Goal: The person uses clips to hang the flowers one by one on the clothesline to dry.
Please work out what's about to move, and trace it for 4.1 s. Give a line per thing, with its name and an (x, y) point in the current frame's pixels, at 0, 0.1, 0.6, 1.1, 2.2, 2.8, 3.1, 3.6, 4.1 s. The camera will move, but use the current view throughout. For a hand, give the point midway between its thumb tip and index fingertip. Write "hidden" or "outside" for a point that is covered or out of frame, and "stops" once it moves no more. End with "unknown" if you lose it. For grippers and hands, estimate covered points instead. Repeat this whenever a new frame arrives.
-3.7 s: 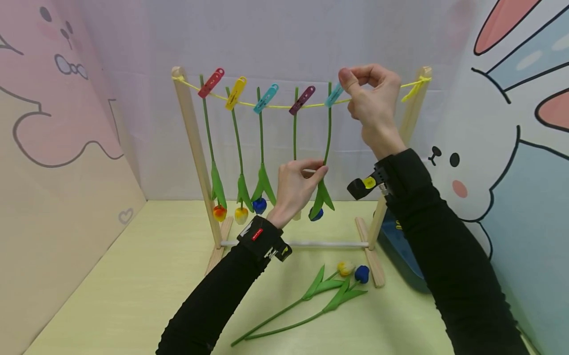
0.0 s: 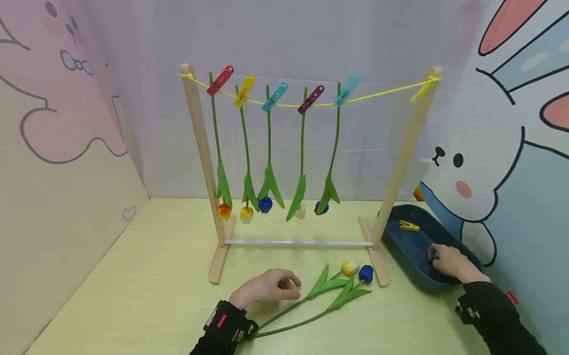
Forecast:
turquoise clothespin: (436, 255) (433, 249) (423, 232) (393, 224) (386, 229) stops
yellow artificial tulip: (305, 299) (305, 299) (305, 299) (305, 299) (305, 299) (305, 297) (301, 293) (296, 285) (293, 270)
left hand: (299, 292) (299, 292) (298, 292) (299, 292) (297, 309) (286, 309) (283, 304) (278, 294) (278, 275)
right hand: (434, 260) (434, 256) (430, 232) (400, 215) (387, 216) stops

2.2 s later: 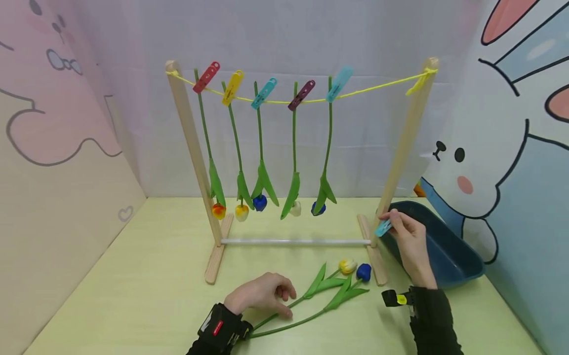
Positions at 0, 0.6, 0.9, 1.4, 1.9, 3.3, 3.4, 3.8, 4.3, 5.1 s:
yellow artificial tulip: (302, 298) (301, 297) (297, 293) (292, 285) (289, 269) (279, 239) (273, 236) (262, 234) (261, 232) (272, 232)
left hand: (292, 309) (282, 309) (279, 305) (274, 294) (273, 275) (270, 236) (266, 235) (253, 233) (254, 229) (272, 228)

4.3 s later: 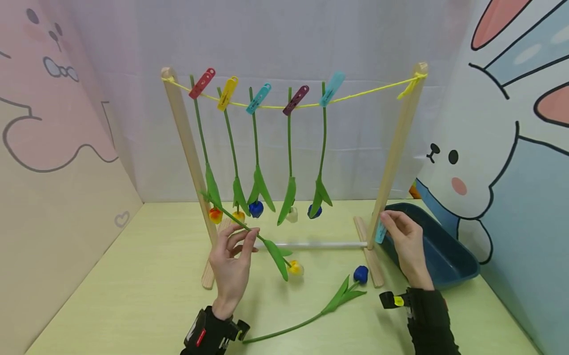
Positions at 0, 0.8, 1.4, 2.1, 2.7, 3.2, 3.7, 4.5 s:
turquoise clothespin: (380, 233) (382, 226) (385, 217) (394, 198) (398, 155) (393, 119) (383, 99) (373, 85)
yellow artificial tulip: (258, 236) (269, 235) (304, 214) (332, 188) (342, 173) (345, 164) (348, 158) (349, 156)
left hand: (251, 232) (269, 232) (307, 210) (336, 192) (346, 172) (347, 161) (351, 154) (352, 151)
right hand: (379, 215) (381, 213) (387, 206) (397, 192) (402, 148) (395, 112) (388, 87) (382, 65)

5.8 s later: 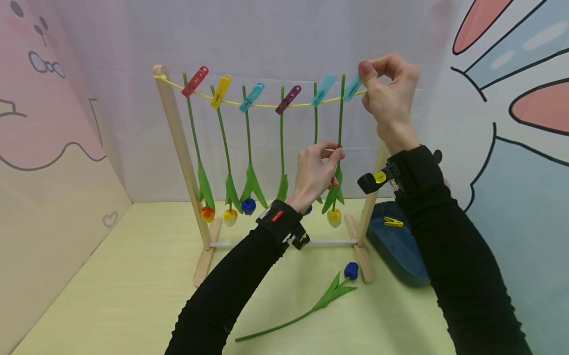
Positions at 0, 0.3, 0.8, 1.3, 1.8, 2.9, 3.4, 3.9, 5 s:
yellow clothespin: (393, 222) (393, 222) (393, 222) (393, 222) (393, 222) (393, 222) (393, 222) (393, 222) (401, 243)
left hand: (342, 150) (343, 150) (342, 150) (342, 150) (342, 149) (328, 183) (302, 273) (297, 293) (297, 298)
right hand: (360, 67) (356, 69) (354, 71) (353, 71) (352, 70) (393, 99) (405, 199) unknown

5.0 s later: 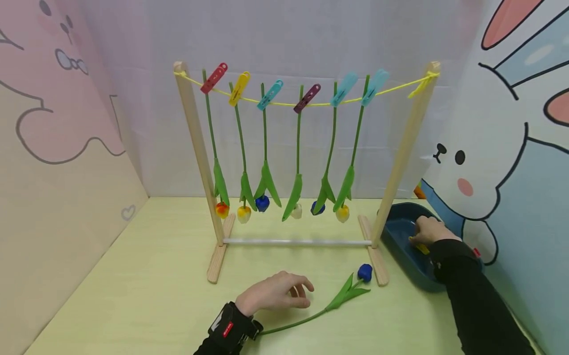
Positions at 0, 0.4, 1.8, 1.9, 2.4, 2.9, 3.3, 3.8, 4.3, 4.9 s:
yellow clothespin: (422, 248) (414, 227) (394, 230) stops
blue artificial tulip: (322, 313) (322, 313) (323, 312) (323, 312) (322, 311) (320, 307) (316, 297) (306, 277) (304, 266) (297, 250)
left hand: (310, 300) (307, 301) (299, 325) (300, 325) (299, 324) (297, 319) (291, 301) (279, 274) (280, 263) (279, 240)
right hand: (412, 241) (405, 220) (389, 219) stops

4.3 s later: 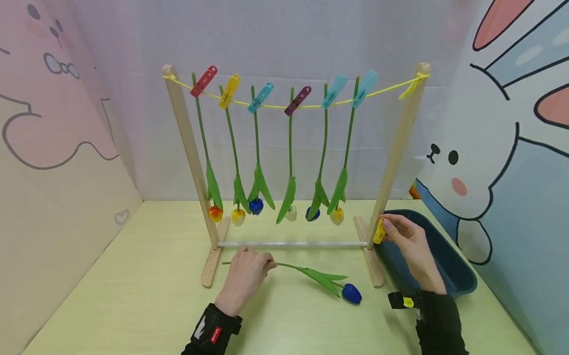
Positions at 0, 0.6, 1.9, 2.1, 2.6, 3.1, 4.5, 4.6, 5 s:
yellow clothespin: (380, 232) (380, 232) (390, 214) (394, 204) (408, 170) (422, 111) (406, 72) (406, 73) (400, 80)
blue artificial tulip: (298, 268) (290, 252) (303, 234) (312, 216) (346, 204) (355, 189) (376, 146) stops
left hand: (275, 266) (272, 243) (300, 229) (314, 220) (347, 206) (357, 186) (379, 141) stops
right hand: (379, 221) (379, 220) (394, 205) (400, 196) (412, 161) (427, 96) (420, 51) (419, 52) (411, 58)

